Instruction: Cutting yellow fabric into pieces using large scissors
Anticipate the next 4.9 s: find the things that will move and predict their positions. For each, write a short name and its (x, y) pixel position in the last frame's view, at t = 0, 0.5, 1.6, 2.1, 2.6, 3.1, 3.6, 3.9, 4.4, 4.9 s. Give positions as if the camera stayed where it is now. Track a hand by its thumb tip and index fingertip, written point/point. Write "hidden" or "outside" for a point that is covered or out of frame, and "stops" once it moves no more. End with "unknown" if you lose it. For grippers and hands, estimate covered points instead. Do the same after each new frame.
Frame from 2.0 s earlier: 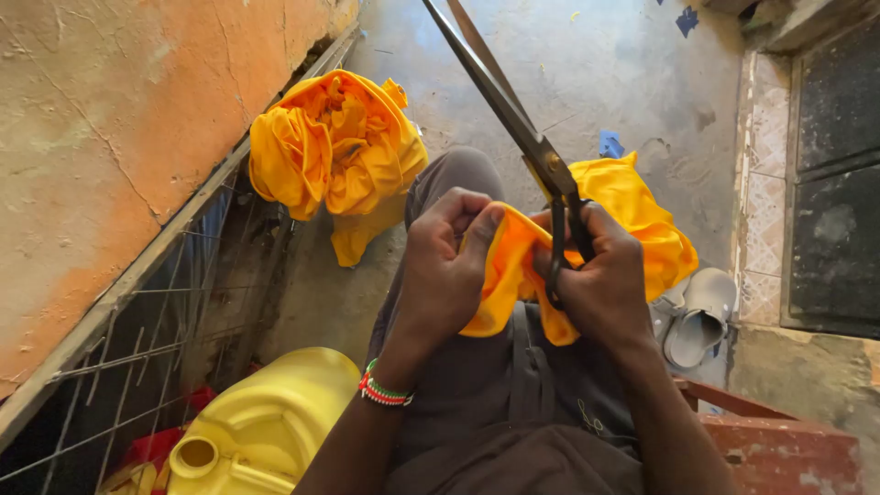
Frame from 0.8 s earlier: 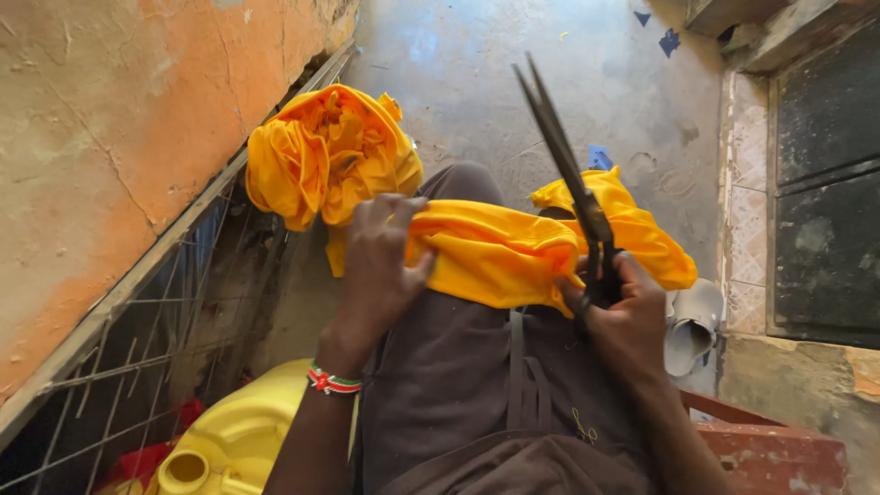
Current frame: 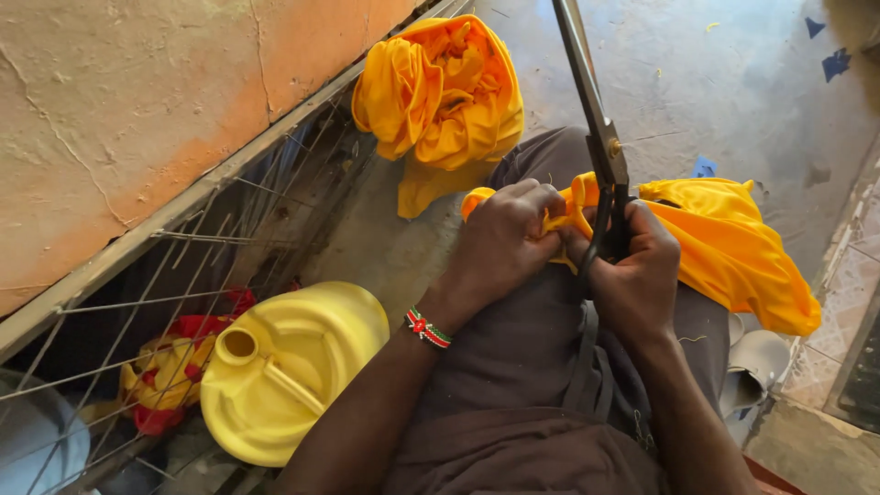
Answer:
large black-handled scissors: (608, 148) (825, 229) (765, 214) (644, 162) (654, 157) (630, 166) (621, 173) (618, 176) (697, 277) (696, 278)
yellow fabric garment: (667, 234) (641, 250) (704, 242) (700, 222) (671, 218) (670, 214) (679, 221) (673, 221) (639, 222) (659, 226)
left hand: (558, 238)/(556, 220) (448, 161)/(465, 163) (627, 230)/(582, 138) (603, 246)/(595, 206) (576, 216)/(575, 221) (568, 235)/(563, 233) (546, 239)/(556, 208) (571, 220)/(568, 222) (541, 218)/(548, 223) (553, 222)/(558, 227)
right hand: (564, 225)/(586, 220) (758, 304)/(785, 284) (681, 272)/(710, 254) (602, 229)/(619, 222) (601, 230)/(617, 219) (596, 234)/(612, 227) (595, 240)/(619, 242) (604, 256)/(638, 248) (720, 354)/(802, 359) (729, 349)/(807, 356)

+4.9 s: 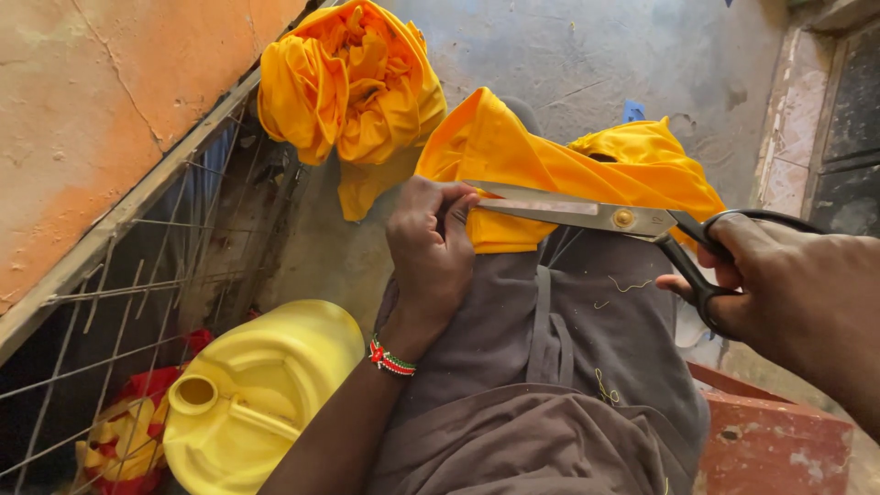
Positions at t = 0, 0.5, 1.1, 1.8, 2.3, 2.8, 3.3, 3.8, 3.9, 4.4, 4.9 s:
large black-handled scissors: (623, 219) (595, 212) (652, 228) (632, 228) (612, 234) (607, 236) (603, 238) (595, 238) (600, 227) (560, 142) (647, 108)
yellow fabric garment: (571, 175) (567, 169) (562, 175) (571, 178) (567, 180) (560, 179) (559, 179) (557, 182) (550, 184) (550, 184) (595, 175)
left hand: (467, 193)/(473, 197) (472, 196)/(476, 199) (471, 209)/(470, 207) (450, 214)/(473, 207) (447, 217)/(464, 215) (449, 219)/(459, 217) (453, 216)/(459, 220) (445, 214)/(451, 217) (416, 206)/(417, 211) (425, 216)/(418, 218) (560, 232)/(574, 218)
right hand: (665, 280)/(735, 270) (655, 262)/(703, 246) (679, 290)/(764, 279) (682, 284)/(736, 269) (676, 280)/(712, 262) (697, 287)/(709, 259) (668, 262)/(709, 269) (683, 267)/(701, 264) (637, 281)/(698, 272) (545, 249)/(564, 229) (581, 226)/(627, 222)

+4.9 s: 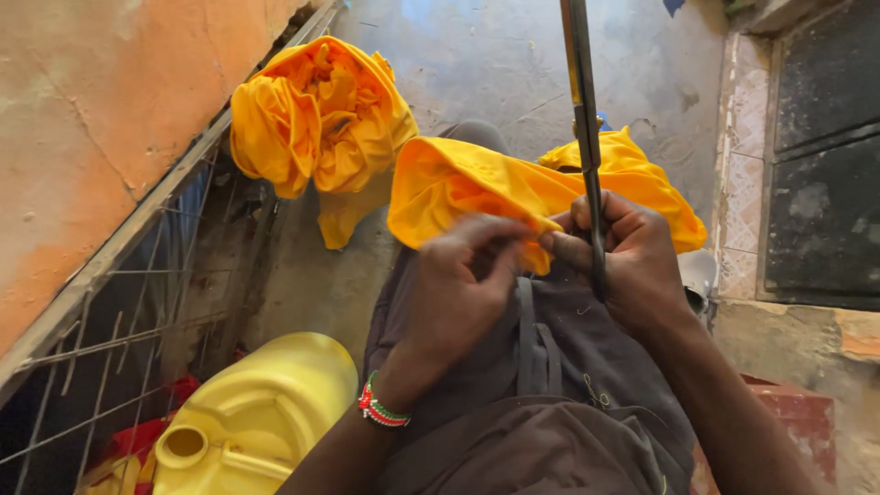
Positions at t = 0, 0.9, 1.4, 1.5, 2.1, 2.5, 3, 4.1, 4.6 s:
large black-handled scissors: (587, 127) (609, 118) (585, 80) (526, 112) (504, 130) (503, 136) (529, 126) (562, 183) (595, 227)
yellow fabric garment: (543, 193) (562, 198) (559, 198) (537, 201) (549, 185) (552, 185) (532, 190) (541, 208) (538, 197)
left hand: (522, 247)/(533, 233) (496, 161)/(503, 161) (478, 197)/(478, 198) (449, 213)/(446, 201) (489, 234)/(477, 216) (467, 211)/(475, 218) (465, 206)/(470, 214) (451, 221)/(452, 223) (431, 214)/(437, 219)
right hand: (542, 239)/(583, 231) (583, 211)/(594, 200) (573, 209)/(585, 190) (526, 205)/(531, 193) (507, 214)/(508, 204) (510, 220)/(512, 209) (500, 222)/(518, 195) (574, 263)/(624, 245) (639, 285)/(701, 271)

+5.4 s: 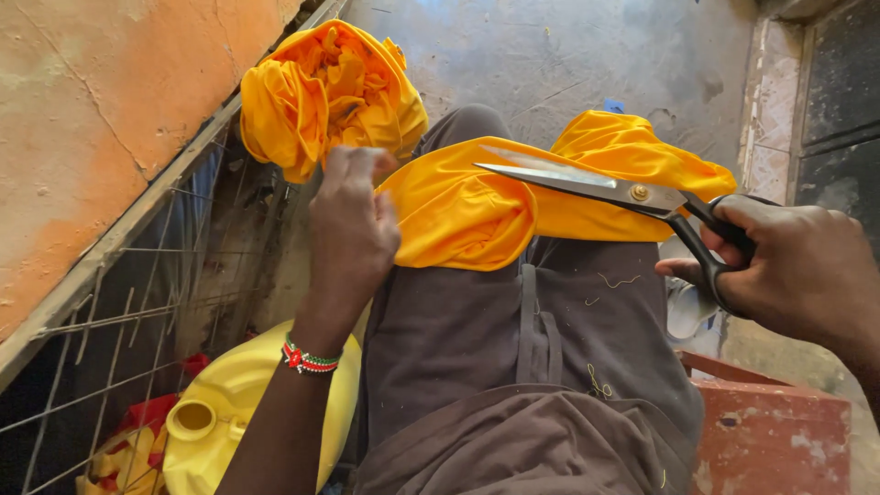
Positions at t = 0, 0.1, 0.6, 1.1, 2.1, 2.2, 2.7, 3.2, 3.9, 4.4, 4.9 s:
large black-handled scissors: (638, 194) (635, 189) (638, 203) (640, 190) (612, 155) (621, 152) (627, 123) (740, 104) (594, 167) (604, 226) (637, 239)
yellow fabric garment: (557, 203) (557, 203) (570, 202) (569, 195) (560, 184) (561, 185) (554, 178) (547, 183) (542, 174) (556, 168) (557, 169)
left hand: (376, 201)/(392, 168) (438, 189)/(460, 178) (512, 194)/(496, 203) (364, 175)/(365, 171) (596, 221)/(567, 195) (601, 234)/(576, 207) (560, 210)/(534, 201) (362, 172)/(361, 164) (562, 218)/(552, 220) (553, 221)/(519, 199) (544, 227)/(517, 196)
right hand: (667, 273)/(736, 258) (662, 268)/(723, 258) (663, 279)/(713, 269) (654, 270)/(703, 260) (611, 250)/(616, 232) (606, 249)/(613, 230) (591, 220)/(613, 203) (663, 209)/(705, 206) (570, 256)/(588, 240) (615, 307)/(659, 294) (655, 329)/(712, 302)

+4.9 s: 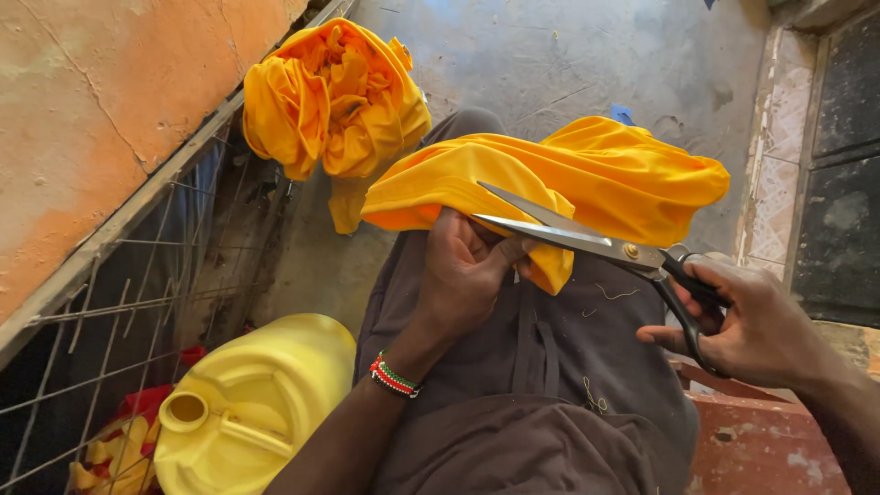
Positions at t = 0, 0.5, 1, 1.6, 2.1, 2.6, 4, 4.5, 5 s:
large black-handled scissors: (630, 252) (605, 248) (585, 252) (568, 244) (544, 235) (546, 239) (528, 241) (535, 243) (533, 234)
yellow fabric garment: (550, 179) (548, 179) (542, 182) (530, 177) (513, 174) (517, 174) (521, 184) stops
left hand: (532, 238)/(507, 205) (531, 239)/(511, 216) (483, 235)/(465, 220) (459, 225)/(440, 199) (468, 225)/(435, 178) (447, 214)/(423, 174) (458, 226)/(436, 205) (424, 217)/(409, 174) (467, 230)/(455, 174)
right hand: (644, 343)/(703, 318) (621, 351)/(685, 308) (593, 352)/(664, 311) (575, 332)/(646, 306) (550, 332)/(610, 298) (548, 336)/(618, 304) (530, 344)/(595, 305) (540, 339)/(601, 313) (536, 333)/(591, 308)

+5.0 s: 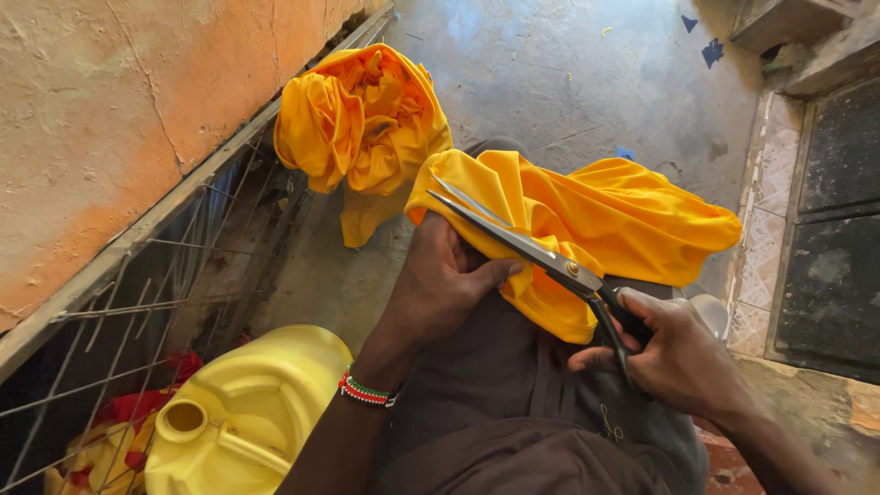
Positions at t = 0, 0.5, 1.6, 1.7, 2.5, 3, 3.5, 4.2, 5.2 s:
large black-handled scissors: (571, 269) (577, 283) (582, 274) (583, 272) (606, 291) (596, 284) (592, 279) (586, 270) (610, 211)
yellow fabric garment: (571, 223) (576, 222) (583, 224) (581, 222) (575, 224) (577, 223) (577, 221) (584, 219) (625, 226)
left hand: (525, 263)/(513, 208) (511, 260)/(489, 212) (532, 263)/(506, 196) (536, 263)/(516, 210) (485, 245)/(469, 205) (490, 241)/(475, 201) (494, 242)/(478, 203) (512, 252)/(492, 198) (577, 298)/(584, 283)
right hand: (570, 367)/(625, 346) (573, 383)/(629, 349) (576, 371)/(635, 342) (577, 369)/(634, 342) (602, 384)/(670, 362) (594, 375)/(652, 356) (588, 368)/(640, 347) (582, 358)/(649, 344) (578, 318)/(594, 284)

